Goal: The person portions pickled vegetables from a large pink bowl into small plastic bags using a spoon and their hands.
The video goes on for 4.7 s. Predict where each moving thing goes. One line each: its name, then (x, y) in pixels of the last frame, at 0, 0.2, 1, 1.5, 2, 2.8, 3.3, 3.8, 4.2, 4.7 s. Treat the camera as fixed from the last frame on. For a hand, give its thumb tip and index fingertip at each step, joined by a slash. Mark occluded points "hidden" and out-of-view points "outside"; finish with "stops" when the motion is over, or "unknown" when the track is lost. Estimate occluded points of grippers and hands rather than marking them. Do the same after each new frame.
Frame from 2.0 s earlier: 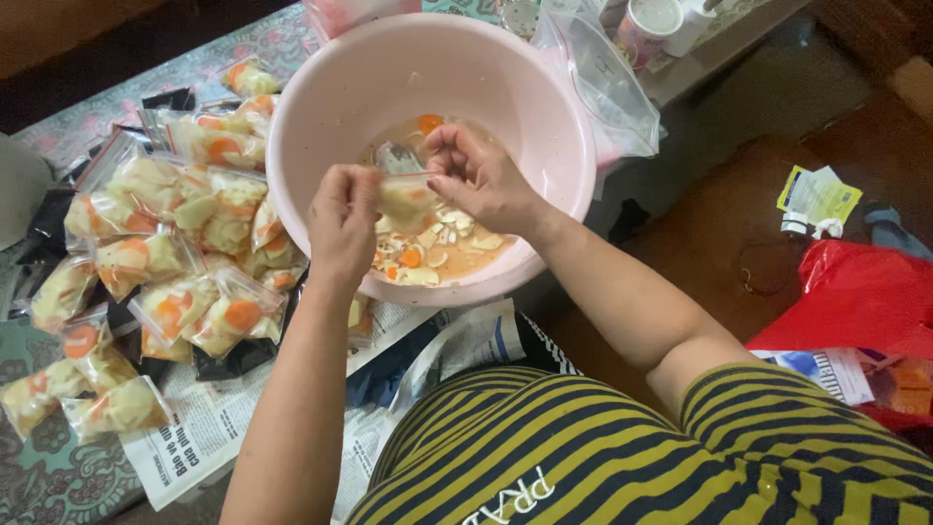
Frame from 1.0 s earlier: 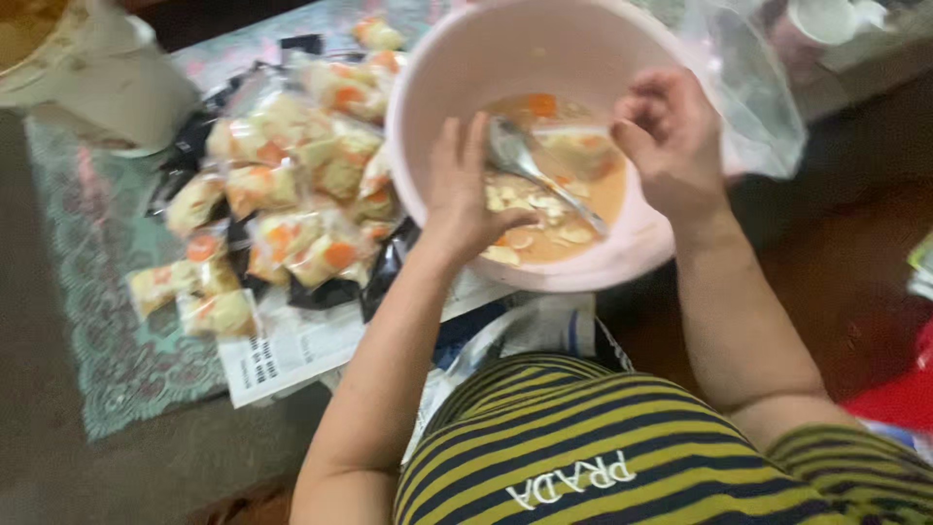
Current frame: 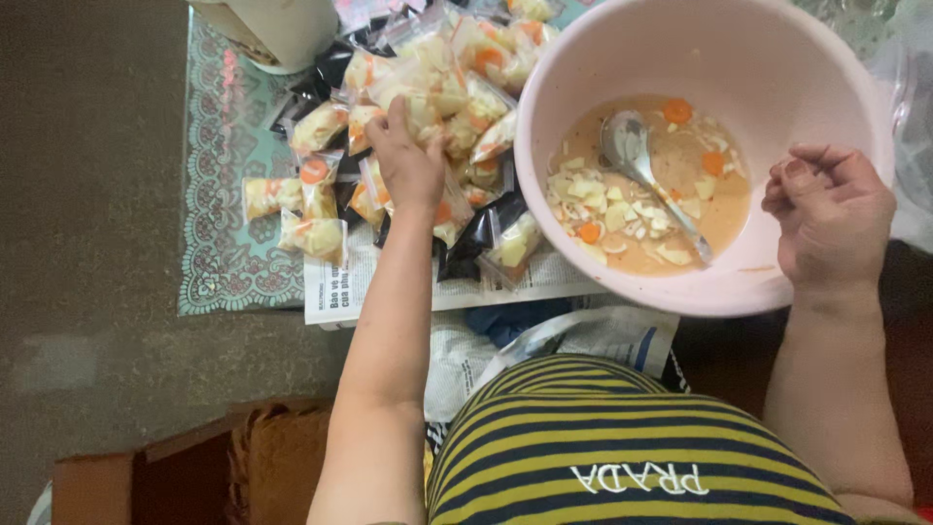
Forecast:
small zip bag of pickled vegetables: (420, 99) (422, 103) (439, 107) stops
small clear zip bag: hidden hidden hidden outside (637, 232) (599, 178) (643, 168) (644, 163) (615, 186) (639, 199)
left hand: (444, 140)/(398, 97) (453, 158)/(402, 97) (438, 224)/(395, 187) (489, 209)/(458, 168) (615, 209)/(620, 204) (598, 201)/(595, 191) (605, 223)/(604, 211) (600, 222)/(603, 224) (606, 228)/(610, 232) (606, 220)/(591, 219)
right hand: (790, 173)/(798, 162) (802, 178)/(811, 172) (904, 181)/(924, 168) outside (671, 222)/(680, 186) (611, 237)/(613, 211) (621, 241)/(612, 220) (617, 230)/(615, 217) (618, 230)/(617, 215) (644, 223)/(633, 199)

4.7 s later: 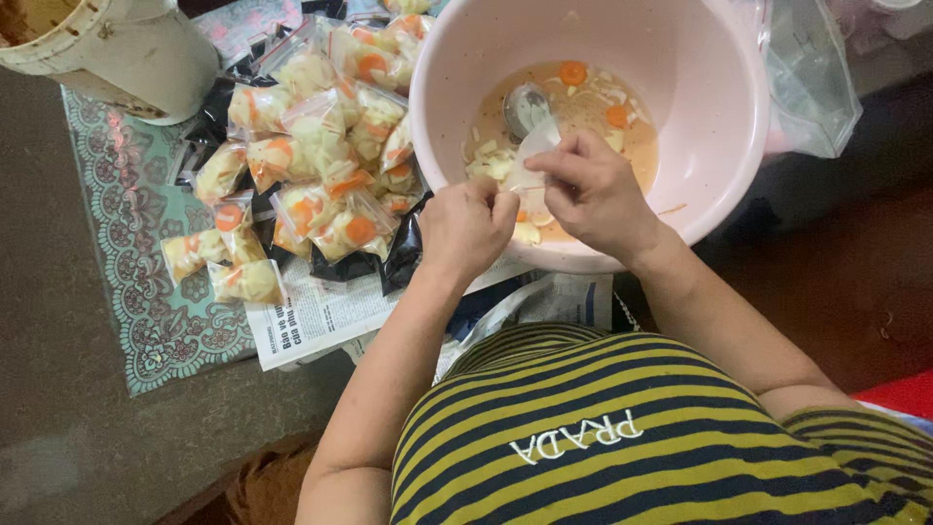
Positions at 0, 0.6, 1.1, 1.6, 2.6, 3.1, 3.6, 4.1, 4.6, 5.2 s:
small clear zip bag: (534, 165) (496, 147) (433, 128) (437, 140) (483, 144) (534, 144) (527, 131) (496, 146) (451, 114) (414, 75)
large metal spoon: (531, 114) (531, 114) (544, 124) (539, 58) (610, 121) (608, 54) (416, 141) (594, 54) (578, 101) (570, 82)
large pink plastic bowl: (589, 111) (589, 111) (589, 111) (589, 111) (589, 111) (589, 111) (589, 111) (589, 111) (589, 111) (535, 107)
left hand: (511, 194)/(498, 196) (492, 171)/(486, 164) (420, 151)/(408, 147) (432, 165)/(417, 166) (483, 152)/(469, 147) (534, 155)/(521, 148) (535, 147)/(521, 140) (502, 149)/(486, 145) (444, 109)/(428, 114) (404, 75)/(385, 82)
right hand: (544, 187)/(526, 167) (570, 128)/(560, 115) (594, 185)/(599, 162) (604, 43)/(609, 42) (670, 71)/(662, 89) (741, 3)/(715, 29) (615, 95)/(625, 103) (683, 17)/(668, 29) (638, 102)/(629, 104) (587, 28)/(591, 24)

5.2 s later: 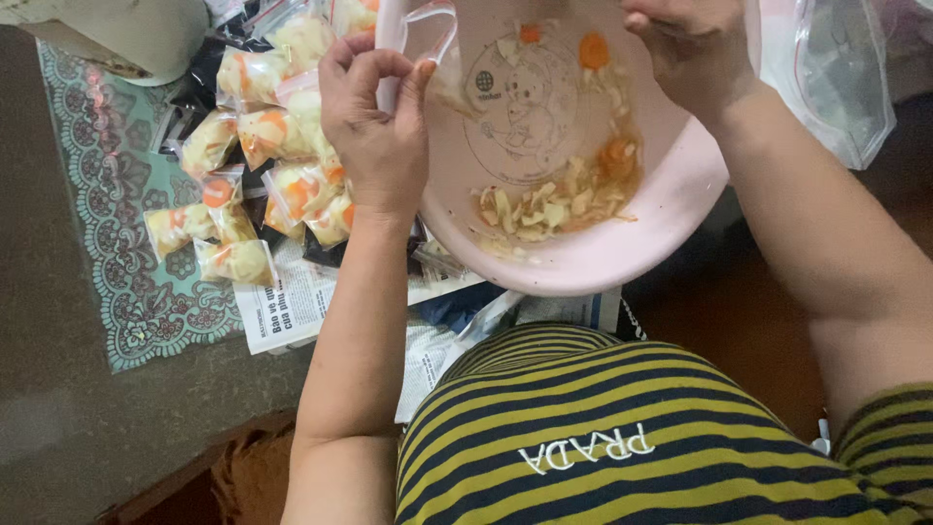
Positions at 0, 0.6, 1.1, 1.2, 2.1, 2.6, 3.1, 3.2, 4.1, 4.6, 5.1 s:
small clear zip bag: (440, 66) (416, 56) (415, 74) (411, 78) (426, 112) (430, 117) (424, 115) (420, 116) (415, 115) (437, 106) (462, 95)
large metal spoon: (655, 92) (648, 72) (559, 101) (552, 163) (599, 178) (618, 182) (633, 201) (627, 187) (583, 196) (643, 191) (655, 74)
large pink plastic bowl: (569, 109) (539, 104) (538, 108) (534, 108) (560, 148) (565, 153) (564, 151) (561, 151) (563, 150) (555, 148) (545, 146)
left hand: (430, 65)/(408, 72) (395, 56)/(371, 68) (393, 61)/(369, 73) (393, 63)/(367, 72) (383, 63)/(357, 101) (381, 68)/(353, 99) (373, 74)/(350, 112) (377, 75)/(357, 105) (380, 77)/(359, 100) unknown
right hand: (629, 25)/(635, 21) (660, 75)/(660, 68) (591, 103)/(579, 101) (582, 157)/(571, 152) (627, 197)/(611, 192) (651, 186)/(632, 187) (652, 194)/(636, 192) (680, 192)/(659, 186) (597, 181)/(586, 181) (675, 176)/(665, 180) (680, 76)/(674, 79)

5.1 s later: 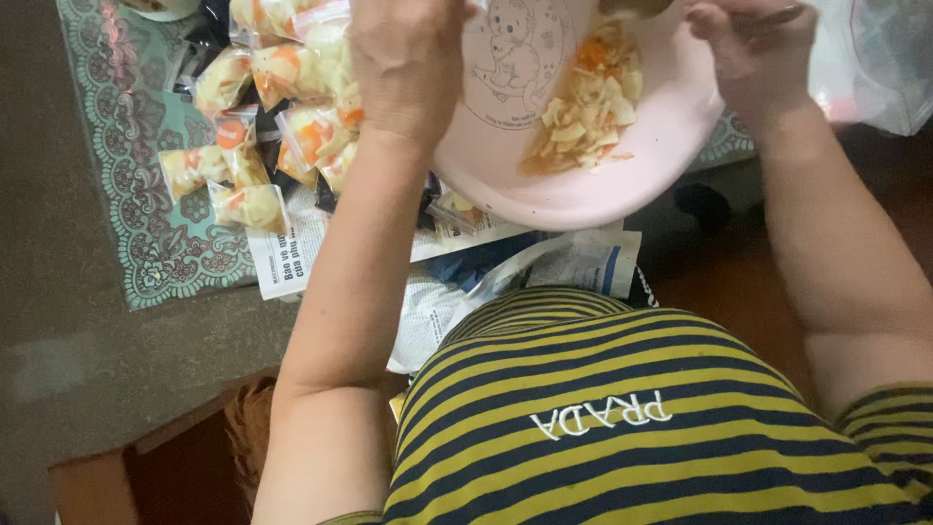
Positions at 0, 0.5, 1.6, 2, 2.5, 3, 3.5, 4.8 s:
small clear zip bag: (469, 22) (531, 118) (530, 92) (538, 78) (540, 65) (541, 87) stops
large metal spoon: (678, 9) (661, 65) outside outside outside (699, 24) (694, 37) (715, 21)
large pink plastic bowl: (551, 61) (550, 37) stops
left hand: outside (518, 100)/(517, 92) (506, 80)/(511, 79) (524, 70)/(517, 63) (538, 76)/(525, 73) (526, 81)/(516, 71) (513, 73)/(511, 77) (511, 93)/(516, 90)
right hand: (705, 10)/(698, 15) (694, 25)/(679, 49) outside outside (753, 0)/outside (759, 35)/(735, 33) (716, 12)/(705, 28) (780, 19)/(749, 16)

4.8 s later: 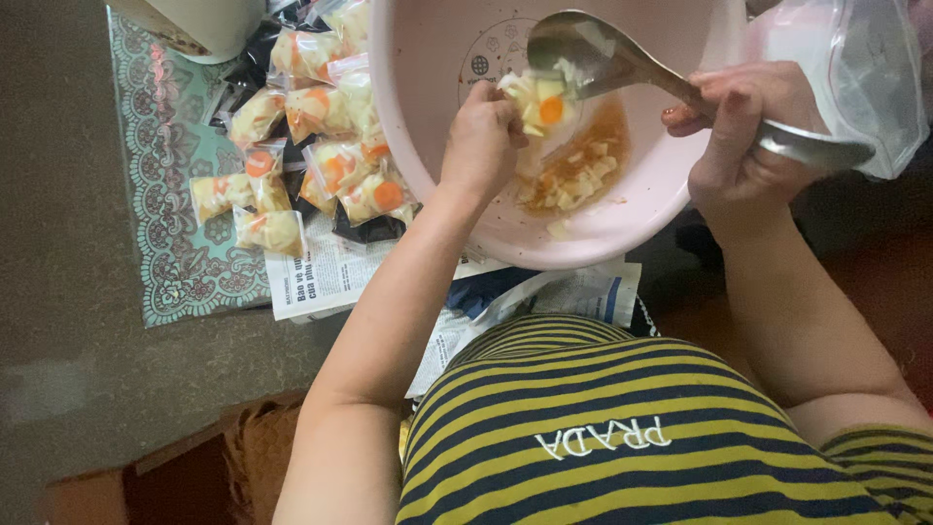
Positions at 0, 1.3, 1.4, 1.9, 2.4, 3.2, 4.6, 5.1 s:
small clear zip bag: (536, 131) (533, 142) (531, 141) (541, 139) (548, 135) (541, 132) (547, 136) (558, 135)
large metal spoon: (685, 90) (654, 139) stops
left hand: (512, 135)/(516, 133) (525, 132)/(519, 130) (523, 136)/(520, 132) (520, 130)/(518, 127) (539, 123)/(539, 106) (534, 92)/(540, 89) (540, 92)/(553, 92) (546, 91)/(556, 92)
right hand: (739, 92)/(716, 87) (547, 143)/(533, 121) (545, 140)/(530, 129) (544, 151)/(534, 121) (580, 120)/(578, 111) (555, 154)/(541, 134) (558, 113)/(565, 91) (597, 44)/(595, 56)

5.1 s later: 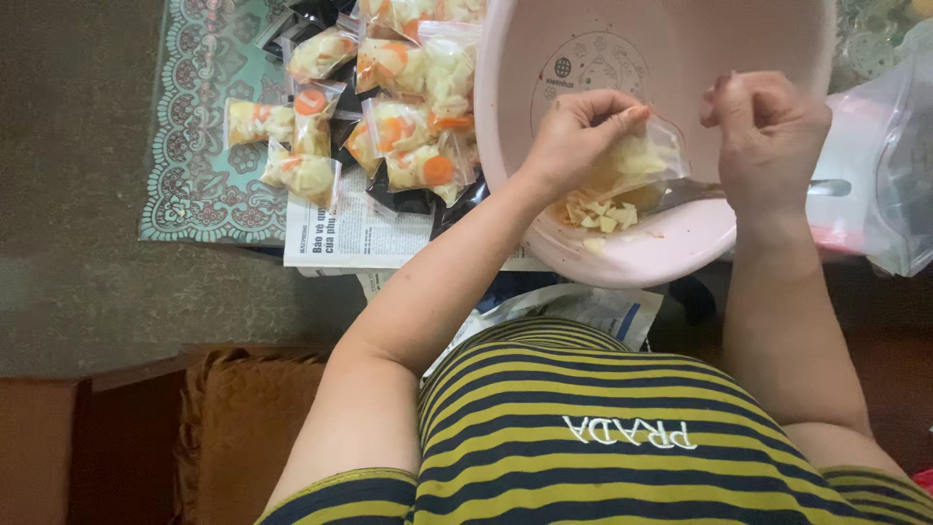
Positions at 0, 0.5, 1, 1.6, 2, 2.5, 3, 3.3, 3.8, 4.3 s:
small clear zip bag: (639, 157) (623, 144) (637, 142) (630, 167) (636, 165) (630, 174) (646, 173) (636, 184) (657, 158) (651, 155)
left hand: (642, 114)/(649, 117) (626, 98)/(630, 106) (644, 115)/(647, 100) (647, 146)/(643, 138) (649, 144)/(643, 141) (646, 151)/(636, 145) (680, 139)/(662, 147) (667, 136)/(643, 153) (659, 103)/(652, 109) (653, 79)/(641, 92)
right hand: (715, 82)/(709, 93) (648, 158)/(656, 143) (669, 139)/(671, 136) (665, 152)/(668, 149) (673, 151)/(686, 132) (665, 159)/(670, 139) (663, 144)/(677, 126) (655, 154)/(669, 130) (687, 160)/(702, 132) (697, 156)/(719, 129)

